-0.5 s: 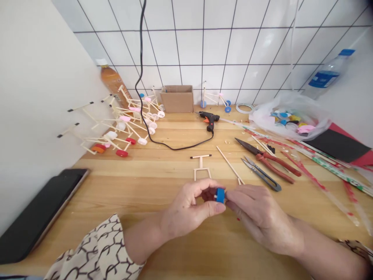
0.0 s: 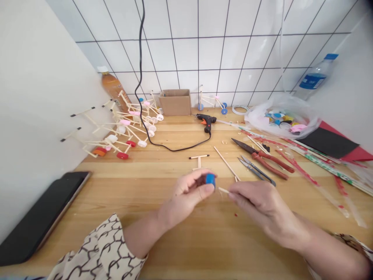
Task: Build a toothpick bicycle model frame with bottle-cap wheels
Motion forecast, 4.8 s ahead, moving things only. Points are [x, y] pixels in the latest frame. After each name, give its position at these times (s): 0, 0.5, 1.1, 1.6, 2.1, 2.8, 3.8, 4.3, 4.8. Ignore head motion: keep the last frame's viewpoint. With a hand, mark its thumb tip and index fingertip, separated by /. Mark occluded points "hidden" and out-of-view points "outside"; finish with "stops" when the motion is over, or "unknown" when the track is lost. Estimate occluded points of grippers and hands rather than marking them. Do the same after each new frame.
blue bottle cap: [210, 181] [215, 183] [216, 189] [215, 190] [217, 189] [217, 189] [221, 203] [218, 204] [215, 187]
short wooden axle stick: [226, 191] [226, 188] [224, 193] [224, 193] [227, 191] [225, 193] [227, 206] [227, 207] [226, 191]
left hand: [216, 185]/[218, 176] [215, 182]/[222, 180] [220, 190]/[224, 194] [220, 192]/[223, 195] [219, 191]/[224, 189] [219, 190]/[223, 190] [227, 216]/[230, 204] [226, 217]/[227, 208] [222, 196]/[221, 182]
right hand: [232, 193]/[237, 211] [236, 194]/[225, 198] [236, 204]/[224, 192] [232, 199]/[226, 208] [239, 198]/[228, 202] [238, 197]/[228, 203] [223, 203]/[235, 218] [232, 207]/[228, 220] [226, 197]/[223, 191]

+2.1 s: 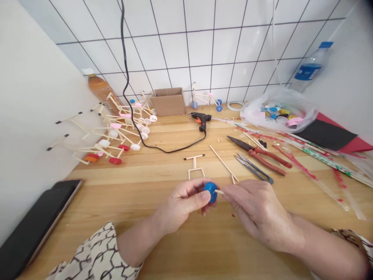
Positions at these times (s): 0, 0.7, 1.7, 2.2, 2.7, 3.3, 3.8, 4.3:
blue bottle cap: [210, 192] [211, 192] [215, 207] [212, 208] [208, 190] [216, 197] [212, 197] [203, 180]
short wooden axle stick: [221, 193] [220, 195] [222, 209] [222, 210] [221, 193] [217, 197] [218, 197] [222, 199]
left hand: [212, 195]/[218, 191] [212, 193]/[218, 192] [221, 221]/[225, 207] [220, 222]/[221, 211] [216, 199]/[215, 184] [227, 216]/[217, 187] [221, 209]/[222, 197] [200, 181]/[210, 176]
right hand: [234, 199]/[222, 204] [233, 199]/[223, 205] [217, 207]/[230, 221] [227, 210]/[223, 224] [221, 200]/[218, 193] [218, 198]/[216, 206] [220, 200]/[226, 211] [229, 197]/[238, 207]

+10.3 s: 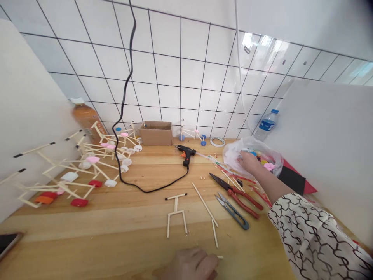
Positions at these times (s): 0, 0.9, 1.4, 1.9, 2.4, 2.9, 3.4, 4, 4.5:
white bottle cap: hidden hidden hidden hidden [192, 232] [187, 235] [188, 234] [188, 240] [187, 231]
white bottle cap with hole: hidden hidden hidden [243, 152] [197, 231] [193, 231] [194, 233] [193, 242] [192, 232]
right hand: [236, 159]/[238, 155] [225, 228]/[216, 222] [240, 148]/[241, 145] [240, 150]/[241, 153] [200, 225]/[193, 220] [194, 239]/[189, 221] [196, 244]/[187, 220] [197, 250]/[187, 229] [192, 244]/[184, 223]

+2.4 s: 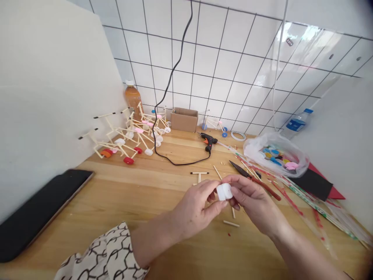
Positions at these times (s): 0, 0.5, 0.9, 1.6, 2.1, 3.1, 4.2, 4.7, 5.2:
white bottle cap: [221, 192] [217, 195] [217, 194] [217, 198] [216, 193] [216, 194] [214, 193] [215, 198] [215, 198]
white bottle cap with hole: [228, 191] [221, 193] [222, 195] [222, 199] [221, 194] [221, 194] [219, 193] [220, 199] [219, 199]
left hand: [225, 202]/[228, 193] [220, 203]/[224, 188] [221, 201]/[227, 192] [221, 205]/[226, 202] [220, 199]/[218, 187] [218, 199]/[222, 190] [220, 195]/[225, 190] [221, 199]/[224, 198] [223, 201]/[227, 203]
right hand: [231, 186]/[224, 183] [222, 200]/[219, 186] [223, 203]/[217, 184] [223, 208]/[219, 188] [220, 202]/[214, 186] [220, 201]/[214, 188] [221, 205]/[216, 187] [222, 205]/[215, 194] [220, 206]/[215, 195]

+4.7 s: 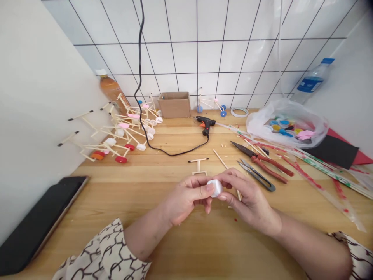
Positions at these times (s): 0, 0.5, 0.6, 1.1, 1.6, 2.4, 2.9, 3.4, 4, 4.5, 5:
white bottle cap: [212, 187] [212, 188] [212, 188] [211, 185] [215, 192] [219, 189] [220, 191] [218, 191] [217, 189] [220, 185] [218, 197]
white bottle cap with hole: [217, 188] [217, 188] [217, 189] [218, 186] [221, 193] [223, 187] [222, 187] [221, 188] [220, 185] [221, 181] [222, 194]
left hand: [218, 188]/[223, 186] [221, 190]/[227, 191] [222, 191]/[228, 192] [219, 192]/[225, 182] [219, 202]/[225, 185] [225, 199]/[219, 188] [214, 196]/[220, 188] [216, 194]/[221, 187] [215, 186]/[219, 184] [217, 192]/[218, 177] [217, 201]/[226, 185]
right hand: [220, 195]/[212, 183] [218, 195]/[212, 184] [217, 197]/[211, 185] [222, 194]/[215, 175] [225, 195]/[215, 198] [220, 197]/[219, 191] [218, 201]/[221, 193] [218, 202]/[219, 191] [217, 198]/[221, 192] [220, 189]/[222, 191] [218, 197]/[221, 199]

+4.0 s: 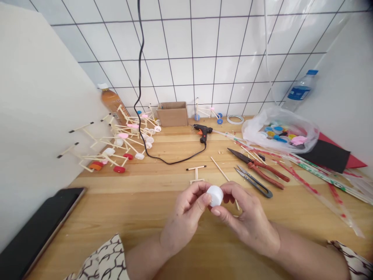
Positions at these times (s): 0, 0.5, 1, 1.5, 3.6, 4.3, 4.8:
white bottle cap: [213, 198] [216, 193] [214, 206] [214, 208] hidden [209, 197] [207, 190]
white bottle cap with hole: [216, 194] [217, 189] [219, 202] [218, 204] hidden [211, 196] [208, 188]
white bottle cap: hidden hidden hidden hidden hidden [279, 124] [242, 168]
left hand: [211, 194]/[215, 192] [213, 201]/[214, 186] [214, 209]/[222, 193] [213, 210]/[221, 196] unknown
right hand: [213, 207]/[217, 200] [216, 198]/[218, 199] [214, 205]/[218, 207] [214, 207]/[215, 208] [268, 115]/[269, 114] [276, 117]/[277, 117] [242, 162]/[232, 166]

